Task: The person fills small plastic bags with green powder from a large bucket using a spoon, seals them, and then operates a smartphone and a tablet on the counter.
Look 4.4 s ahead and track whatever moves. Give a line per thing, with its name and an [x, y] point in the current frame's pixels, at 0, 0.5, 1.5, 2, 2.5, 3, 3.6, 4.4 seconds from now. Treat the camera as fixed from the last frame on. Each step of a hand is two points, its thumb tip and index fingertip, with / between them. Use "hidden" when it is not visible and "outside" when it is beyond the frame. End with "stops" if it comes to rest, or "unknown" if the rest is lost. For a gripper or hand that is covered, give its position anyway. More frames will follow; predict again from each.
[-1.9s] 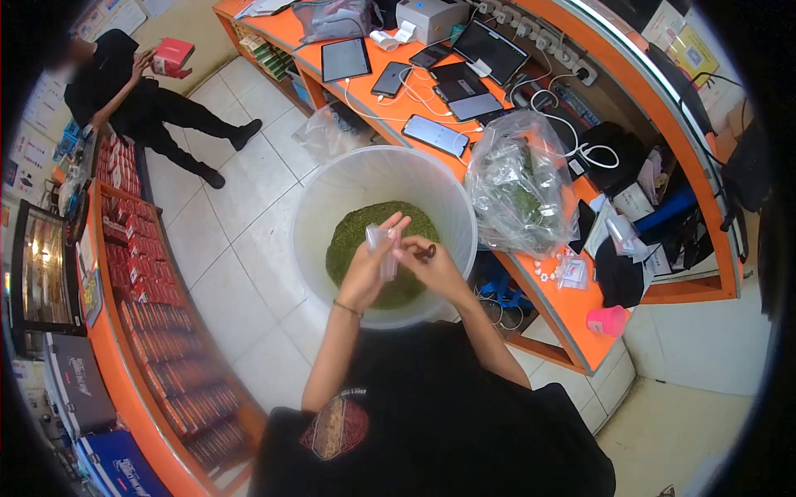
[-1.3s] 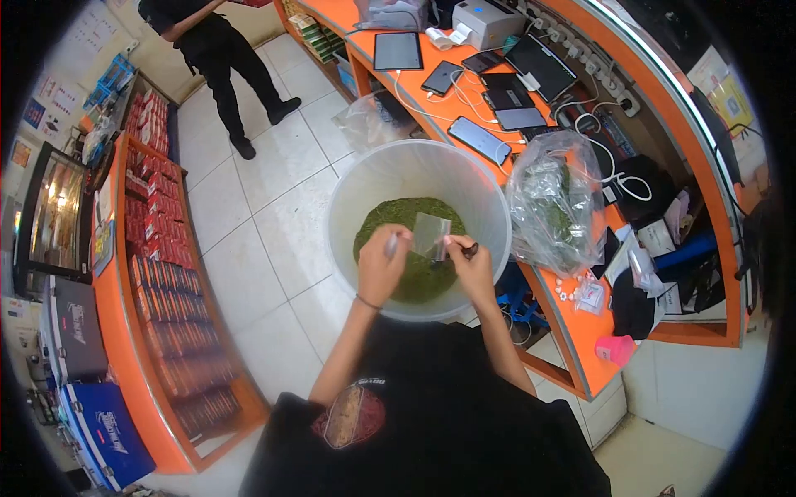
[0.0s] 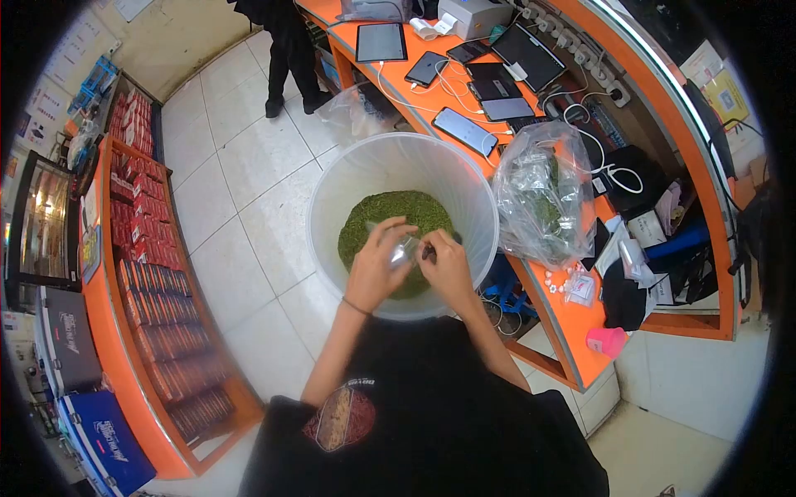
black long-handled spoon: [432, 251] [426, 232] [447, 226] [400, 244] [418, 252] [403, 252] [429, 235] [427, 242]
stack of small clear zip bags: [372, 229] [363, 250] [336, 235] [360, 229] [362, 233] [334, 235] [370, 228] [367, 243]
small clear zip bag: [403, 251] [374, 239] [347, 225] [366, 225] [376, 224] [345, 222] [381, 219] [393, 244]
left hand: [415, 256]/[409, 226] [394, 248]/[367, 208] [368, 226]/[328, 193] [390, 233]/[345, 183] [396, 231]/[351, 186] [369, 221]/[318, 191] [397, 227]/[357, 182] [394, 232]/[390, 226]
right hand: [421, 243]/[426, 239] [413, 217]/[416, 221] [481, 201]/[463, 206] [401, 273]/[397, 257] [422, 249]/[423, 247] [435, 213]/[414, 230] [425, 278]/[422, 259] [412, 252]/[416, 244]

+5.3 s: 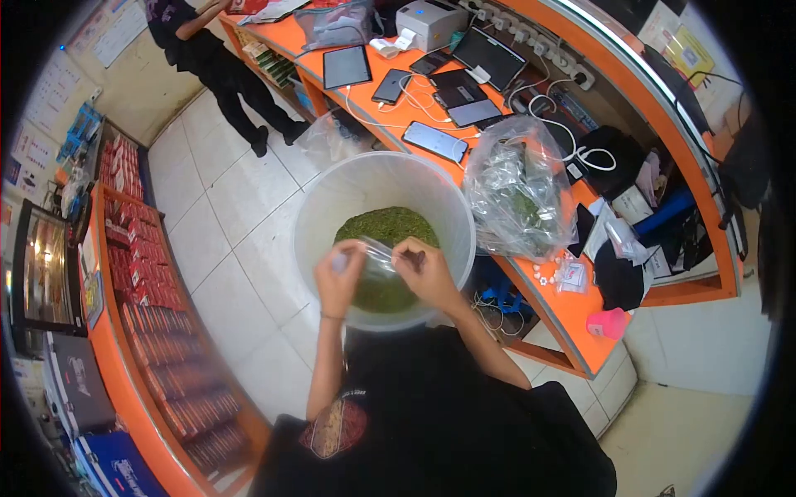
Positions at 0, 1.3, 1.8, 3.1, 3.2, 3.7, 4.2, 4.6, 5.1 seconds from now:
black long-handled spoon: [414, 258] [426, 250] [413, 256] [410, 255] [408, 257] [379, 234] [378, 251] [421, 213] [380, 247]
stack of small clear zip bags: [340, 261] [350, 249] [368, 262] [372, 273] [369, 274] [320, 263] [303, 268] [328, 251] [346, 246]
small clear zip bag: hidden [386, 247] [369, 238] [376, 256] [374, 254] [333, 249] [315, 250] [342, 242] [356, 237]
left hand: [365, 251]/[365, 249] [366, 242]/[360, 219] [387, 254]/[382, 253] [395, 274]/[383, 234] [392, 272]/[376, 233] [351, 252]/[323, 229] [329, 247]/[300, 227] [360, 243]/[327, 219] [372, 240]/[343, 217]
right hand: [393, 257]/[395, 254] [408, 245]/[407, 243] [391, 247]/[395, 245] [395, 254]/[399, 232] [392, 256]/[396, 235] [375, 232]/[384, 236] [387, 223]/[381, 238] [461, 200]/[440, 202] [390, 276]/[384, 260]

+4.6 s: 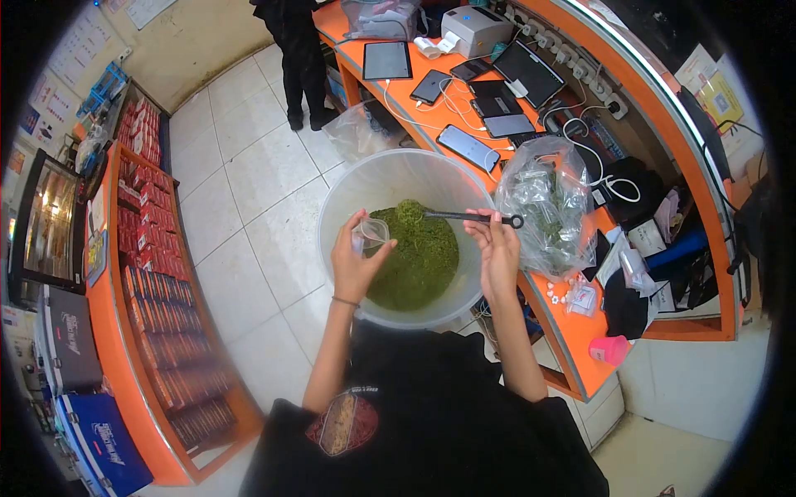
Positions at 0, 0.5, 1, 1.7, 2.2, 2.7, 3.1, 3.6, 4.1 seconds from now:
black long-handled spoon: [458, 216] [419, 244] [450, 266] [441, 247] [449, 260] [434, 250] [450, 254] [467, 258] [450, 259]
stack of small clear zip bags: [358, 241] [376, 239] [376, 242] [367, 253] [368, 252] [382, 257] [370, 220] [428, 242] [409, 256]
small clear zip bag: [373, 234] [388, 231] [389, 232] [404, 245] [408, 257] [415, 272] hidden hidden hidden
left hand: [391, 238]/[362, 209] [403, 236]/[377, 209] [406, 239]/[375, 203] [396, 245]/[393, 239] [396, 236]/[396, 236] [413, 246]/[411, 246] [378, 210]/[374, 210] [448, 224]/[448, 202] [424, 230]/[428, 211]
right hand: [499, 210]/[478, 209] [424, 275]/[424, 258] [451, 261]/[448, 250] [416, 250]/[417, 249] [424, 248]/[427, 246] [421, 249]/[425, 246] [439, 260]/[444, 258] [445, 244]/[446, 243] [426, 254]/[421, 256]

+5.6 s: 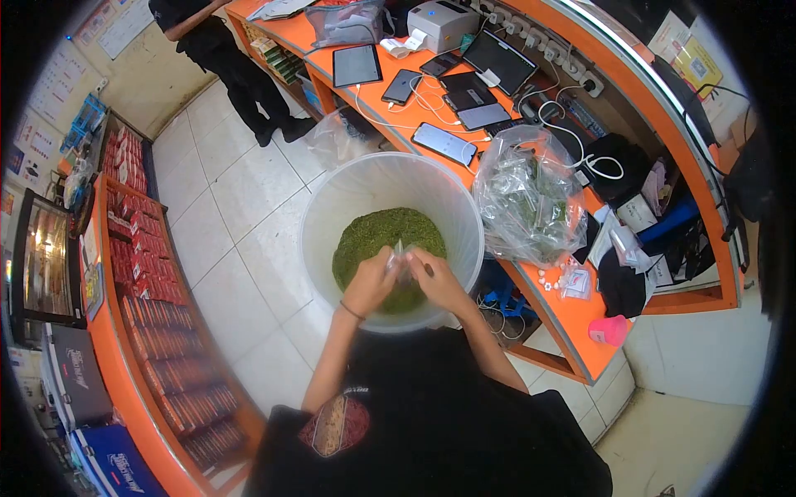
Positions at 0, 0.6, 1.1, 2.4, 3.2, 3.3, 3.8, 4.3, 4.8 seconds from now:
black long-handled spoon: [427, 268] [423, 267] [410, 276] [361, 238] [433, 224] [439, 219] [438, 232] [414, 234] [426, 235]
stack of small clear zip bags: [389, 265] [390, 277] [384, 264] [308, 265] [327, 251] [341, 250] [353, 250] [374, 260] [365, 254]
small clear zip bag: [399, 257] [406, 266] [398, 255] [320, 258] [340, 239] [352, 238] [366, 238] [386, 245] [389, 245]
left hand: [402, 261]/[394, 258] [401, 268]/[391, 267] [391, 262]/[379, 263] [338, 248]/[306, 223] [353, 236]/[320, 215] [364, 239]/[336, 214] [384, 245]/[344, 209] [395, 264]/[372, 220] [387, 253]/[381, 248]
right hand: [410, 253]/[410, 259] [406, 258]/[409, 263] [402, 263]/[413, 265] [354, 224]/[359, 226] [455, 202]/[443, 209] [466, 203]/[453, 208] [451, 248]/[449, 240] [402, 235]/[406, 233] [406, 223]/[404, 235]

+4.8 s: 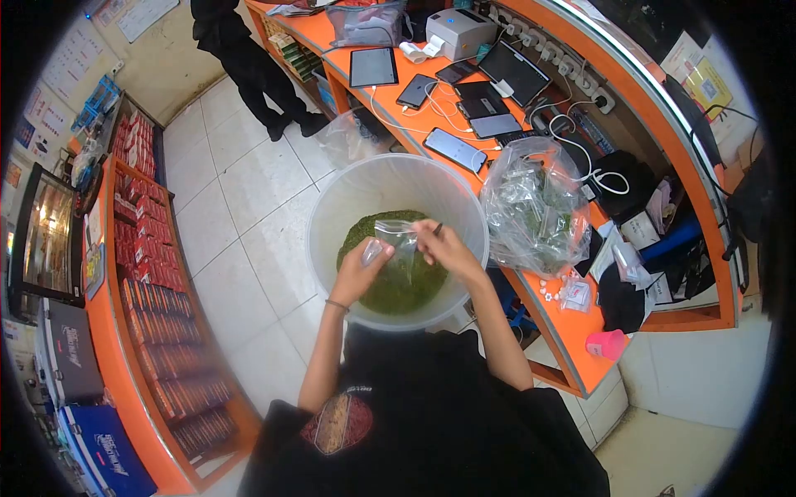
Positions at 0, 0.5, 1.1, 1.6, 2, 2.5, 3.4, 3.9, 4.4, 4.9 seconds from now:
black long-handled spoon: [433, 236] [431, 246] [434, 252] [436, 250] [432, 256] [425, 260] [436, 259] hidden hidden hidden
stack of small clear zip bags: [372, 251] [374, 250] [372, 252] [356, 252] [357, 254] [377, 259] [500, 208] hidden hidden hidden
left hand: [393, 252]/[388, 246] [395, 247]/[390, 262] [386, 244]/[389, 257] [376, 235]/[378, 230] [380, 238]/[380, 235] [399, 251]/[396, 248] [506, 211]/[506, 198] [533, 184]/[535, 173] [572, 228]/[561, 205] [574, 182]/[574, 173]
right hand: [414, 223]/[411, 234] [415, 232]/[412, 246] [412, 244]/[413, 259] [413, 242]/[414, 242] [412, 249]/[415, 249] [407, 255]/[412, 250] [436, 264]/[439, 256] [422, 287]/[417, 274] [429, 288]/[423, 274] [422, 285]/[421, 277]

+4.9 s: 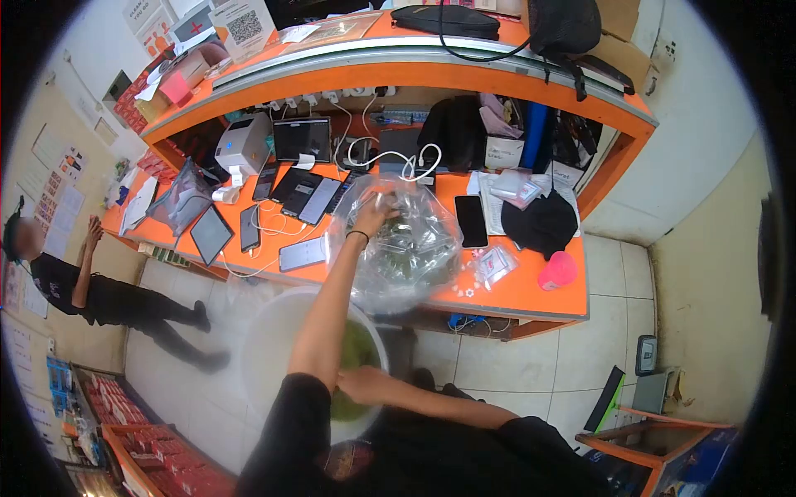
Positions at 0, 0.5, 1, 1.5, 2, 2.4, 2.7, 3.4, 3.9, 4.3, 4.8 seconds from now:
black long-handled spoon: hidden hidden [311, 371] [317, 371] [323, 371] [327, 366] [323, 373] [332, 358] [336, 355] [331, 360] [331, 387]
stack of small clear zip bags: hidden hidden [282, 374] [304, 384] [295, 394] [300, 389] [295, 394] [287, 398] [282, 399] [306, 398] [299, 397]
large clear plastic bag of filled packets: [398, 245] [393, 246] [376, 256] stops
left hand: [393, 199]/[392, 186] [344, 236]/[344, 229] [286, 364]/[287, 347] [300, 381]/[297, 371] [305, 383]/[303, 387] [311, 382]/[304, 373] [305, 382]/[303, 389] [288, 384]/[295, 378] [274, 385]/[282, 378] [319, 384]/[306, 377] [299, 387]/[299, 389]
right hand: [351, 388]/[346, 382] [340, 390]/[346, 385] [297, 378]/[301, 370] [307, 378]/[310, 381] [310, 379]/[312, 370] [311, 375]/[311, 366] [310, 384]/[310, 376] [313, 370]/[314, 362] [317, 359]/[324, 359] [312, 373]/[321, 372] [310, 389]/[318, 386]

